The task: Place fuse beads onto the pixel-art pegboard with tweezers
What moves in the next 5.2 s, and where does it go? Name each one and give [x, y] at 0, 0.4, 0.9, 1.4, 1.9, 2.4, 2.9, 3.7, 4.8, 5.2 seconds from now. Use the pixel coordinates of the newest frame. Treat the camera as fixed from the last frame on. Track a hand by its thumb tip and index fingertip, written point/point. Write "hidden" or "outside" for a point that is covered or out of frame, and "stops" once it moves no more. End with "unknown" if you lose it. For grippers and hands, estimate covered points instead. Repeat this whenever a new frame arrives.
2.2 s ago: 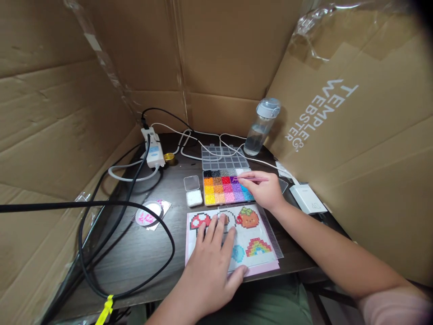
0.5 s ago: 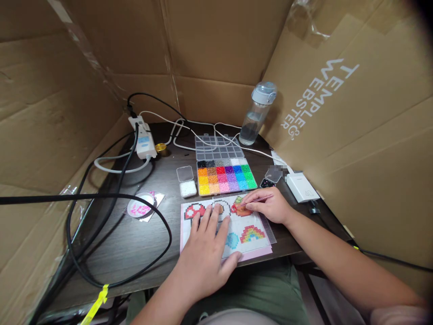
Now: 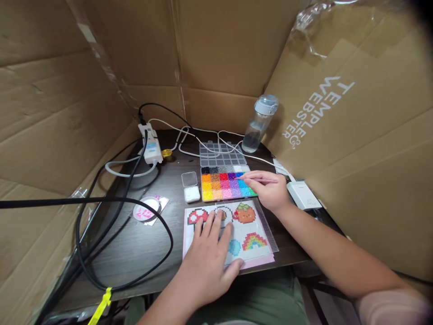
pink tweezers: [258, 180] [242, 174] [260, 205] [260, 204] [259, 204] [259, 205] [260, 205] [242, 172] [261, 208] [262, 206]
right hand: [244, 180]/[243, 180] [231, 174]/[230, 174] [249, 211]/[246, 210] [247, 210]/[244, 208] [246, 209]/[243, 208] [245, 210]/[243, 208] [246, 209]/[244, 208] [232, 172]/[231, 171] [247, 212]/[245, 211] [248, 210]/[246, 209]

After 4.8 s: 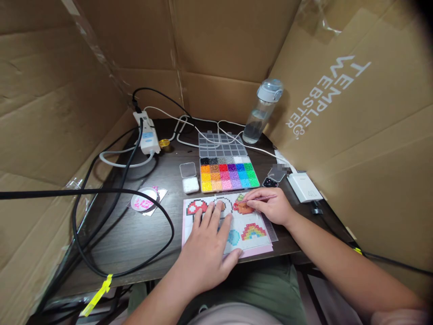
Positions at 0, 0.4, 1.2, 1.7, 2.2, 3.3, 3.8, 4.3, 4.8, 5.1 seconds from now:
pink tweezers: [260, 199] [261, 197] [245, 163] [263, 200] [262, 201] [241, 162] [261, 189] [261, 199] [258, 171] [237, 170]
right hand: [245, 203]/[244, 202] [247, 201]/[245, 200] [234, 163]/[233, 163] [248, 206]/[246, 205] [246, 207]/[245, 205] [230, 162]/[229, 162] [246, 194]/[244, 192] [246, 204]/[244, 203] [244, 172]/[241, 171] [229, 170]/[227, 170]

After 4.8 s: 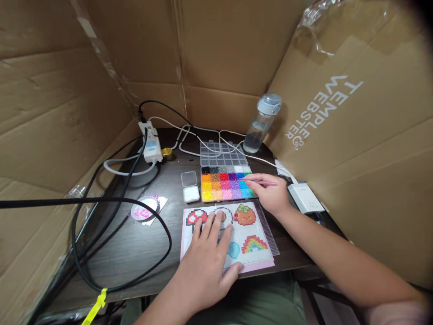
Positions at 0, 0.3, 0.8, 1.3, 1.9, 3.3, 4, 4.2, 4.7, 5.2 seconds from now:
pink tweezers: [260, 181] [239, 180] [242, 183] [263, 209] [263, 209] [254, 187] [260, 207] [260, 208] [261, 206] [249, 173]
right hand: [245, 182]/[243, 181] [230, 180]/[228, 180] [235, 183]/[232, 183] [248, 215]/[245, 213] [246, 214]/[244, 212] [241, 189]/[238, 187] [244, 213]/[242, 212] [245, 213]/[242, 212] [246, 210]/[244, 209] [236, 172]/[234, 172]

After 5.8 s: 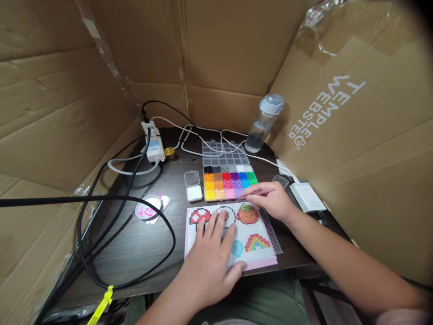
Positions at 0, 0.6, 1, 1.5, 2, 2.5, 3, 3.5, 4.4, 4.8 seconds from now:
pink tweezers: [258, 192] [260, 205] [259, 205] [263, 182] [247, 176] [261, 204] [259, 206] [262, 197] [258, 198] [260, 208]
right hand: [245, 197]/[242, 195] [247, 211]/[245, 211] [247, 211]/[244, 211] [249, 182]/[246, 181] [235, 177]/[234, 176] [248, 210]/[245, 209] [245, 212]/[243, 212] [248, 200]/[246, 200] [244, 204]/[242, 202] [246, 214]/[244, 214]

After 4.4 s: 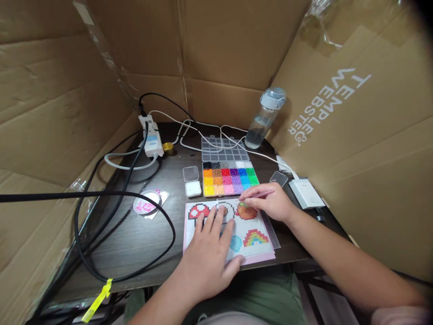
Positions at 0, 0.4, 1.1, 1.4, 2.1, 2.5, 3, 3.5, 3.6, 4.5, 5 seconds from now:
pink tweezers: [257, 194] [259, 204] [258, 203] [264, 184] [259, 182] [259, 206] [259, 207] [264, 189] [260, 176] [261, 204] [260, 205]
right hand: [243, 200]/[241, 198] [245, 210]/[243, 209] [245, 210]/[243, 210] [248, 185]/[245, 185] [244, 187]/[243, 185] [246, 213]/[244, 212] [245, 214]/[243, 213] [248, 192]/[246, 191] [245, 176]/[242, 175] [247, 209]/[245, 209] [247, 213]/[245, 212]

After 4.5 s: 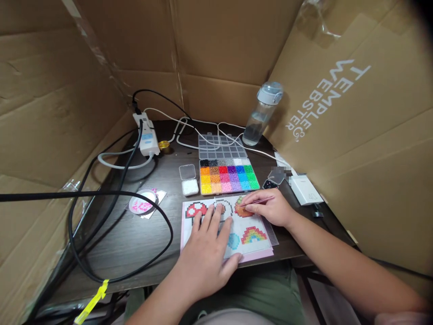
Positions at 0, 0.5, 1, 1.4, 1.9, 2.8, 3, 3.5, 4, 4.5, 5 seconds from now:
pink tweezers: [258, 201] [257, 203] [261, 193] [243, 168] [256, 185] [262, 211] [267, 210] [262, 218] stops
right hand: [245, 207]/[242, 207] [244, 211]/[242, 210] [245, 197]/[244, 197] [232, 165]/[230, 166] [242, 189]/[240, 187] [246, 206]/[244, 210] [250, 205]/[247, 210] [246, 211]/[243, 206] stops

